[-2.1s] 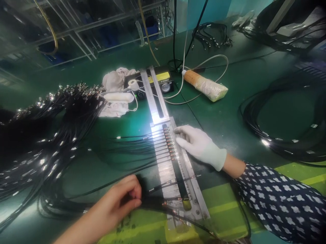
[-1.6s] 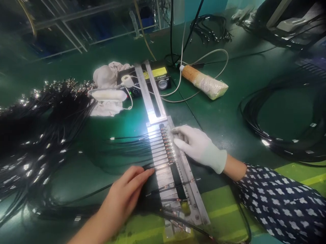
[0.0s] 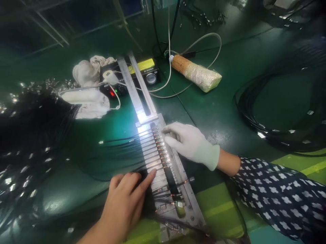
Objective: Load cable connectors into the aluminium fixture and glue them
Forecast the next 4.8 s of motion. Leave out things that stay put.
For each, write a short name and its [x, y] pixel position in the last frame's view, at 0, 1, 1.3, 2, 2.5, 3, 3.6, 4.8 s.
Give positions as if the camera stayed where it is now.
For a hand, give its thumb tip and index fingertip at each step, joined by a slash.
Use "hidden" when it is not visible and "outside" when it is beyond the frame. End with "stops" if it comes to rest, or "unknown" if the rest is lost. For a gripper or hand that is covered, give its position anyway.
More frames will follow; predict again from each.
black cable with metal connector: hidden outside outside [72, 231] [89, 210] [90, 207] [89, 211] hidden
left hand: [138, 188]/[153, 173] [124, 225]/[128, 225] [120, 218]/[128, 213] [144, 200]/[154, 194] [138, 188]/[151, 176] [139, 190]/[152, 176] [136, 190]/[151, 178] [137, 205]/[140, 205]
right hand: [166, 137]/[163, 134] [173, 147]/[168, 144] [173, 147]/[168, 143] [174, 149]/[168, 146] [172, 148]/[167, 148] [173, 148]/[167, 148] [172, 148]/[167, 148] [178, 167]/[172, 174]

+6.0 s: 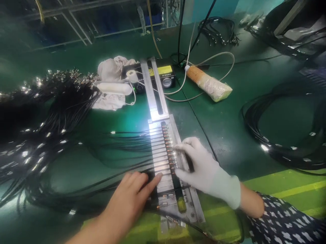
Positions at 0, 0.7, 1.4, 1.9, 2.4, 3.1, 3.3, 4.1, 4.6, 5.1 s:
black cable with metal connector: hidden [81, 216] [72, 219] [84, 210] [93, 199] [94, 196] [93, 197] hidden hidden hidden
left hand: [143, 185]/[159, 174] [152, 197]/[152, 202] [132, 213]/[132, 220] [162, 191]/[169, 187] [149, 183]/[155, 182] [152, 179]/[156, 173] [149, 177]/[153, 175] [150, 184]/[162, 181] [154, 186]/[164, 183] [143, 192]/[162, 183]
right hand: [180, 169]/[173, 149] [183, 156]/[178, 151] [183, 156]/[179, 153] [183, 155]/[178, 151] stops

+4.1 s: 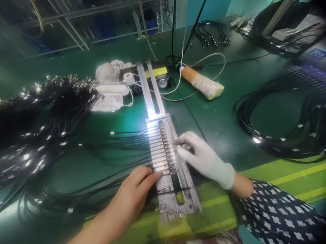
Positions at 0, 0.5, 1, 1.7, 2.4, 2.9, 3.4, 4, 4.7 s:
black cable with metal connector: hidden hidden hidden [80, 218] [92, 205] [96, 202] [92, 204] hidden hidden
black cable with metal connector: hidden hidden hidden hidden hidden hidden hidden [81, 227] [80, 218]
left hand: [148, 180]/[160, 176] [152, 180]/[162, 178] [142, 187]/[160, 179] [147, 195]/[149, 202] [156, 185]/[171, 182] [159, 184]/[171, 181] [146, 197]/[167, 181] [149, 199]/[160, 200] [128, 203]/[159, 188]

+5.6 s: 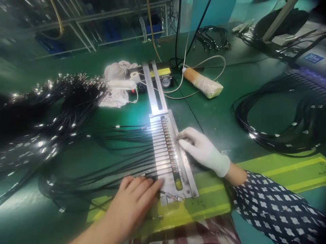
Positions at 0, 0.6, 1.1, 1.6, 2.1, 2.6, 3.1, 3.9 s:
black cable with metal connector: hidden [103, 201] [99, 206] [97, 206] [106, 198] [112, 196] hidden hidden
black cable with metal connector: hidden hidden hidden hidden hidden hidden [90, 208] [104, 205]
left hand: [149, 190]/[161, 181] [159, 197]/[168, 193] [160, 190]/[166, 189] [147, 194]/[157, 189] [157, 184]/[168, 181] [151, 186]/[167, 178] [143, 222]/[150, 217] [152, 190]/[165, 185]
right hand: [180, 140]/[177, 141] [181, 144]/[176, 143] [175, 187]/[177, 192] [177, 180]/[178, 183] [184, 151]/[181, 153] [184, 152]/[181, 153] [184, 153]/[182, 155] [184, 151]/[181, 153]

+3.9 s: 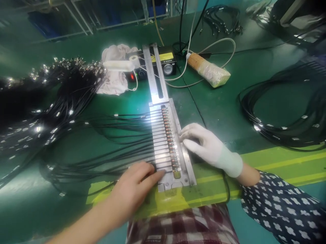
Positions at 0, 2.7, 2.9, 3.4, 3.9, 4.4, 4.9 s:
orange holder sleeve wrapped in plastic: [208, 70] hidden [185, 77] [187, 69] stops
glue dispenser syringe with hose: hidden [325, 73] outside [251, 80] [195, 93] [194, 97] [192, 97]
right hand: [183, 141]/[180, 143] outside/[297, 60] outside/[323, 53] [232, 77]/[214, 92] [176, 99]/[176, 96] [175, 105]/[170, 97] [175, 104]/[170, 97]

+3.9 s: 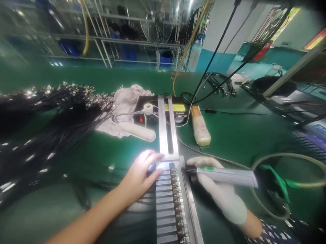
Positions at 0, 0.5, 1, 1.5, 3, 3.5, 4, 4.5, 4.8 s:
glue dispenser syringe with hose: [224, 176] [226, 186] [223, 183] [225, 185] [227, 185] [228, 185] [228, 185] [228, 185] [232, 192]
right hand: [197, 172]/[198, 169] [195, 179]/[193, 172] [195, 177]/[192, 171] [197, 178]/[194, 173] [198, 179]/[195, 174] [198, 180]/[195, 175] [198, 180]/[196, 175] [198, 179]/[196, 173] [201, 186]/[198, 179]

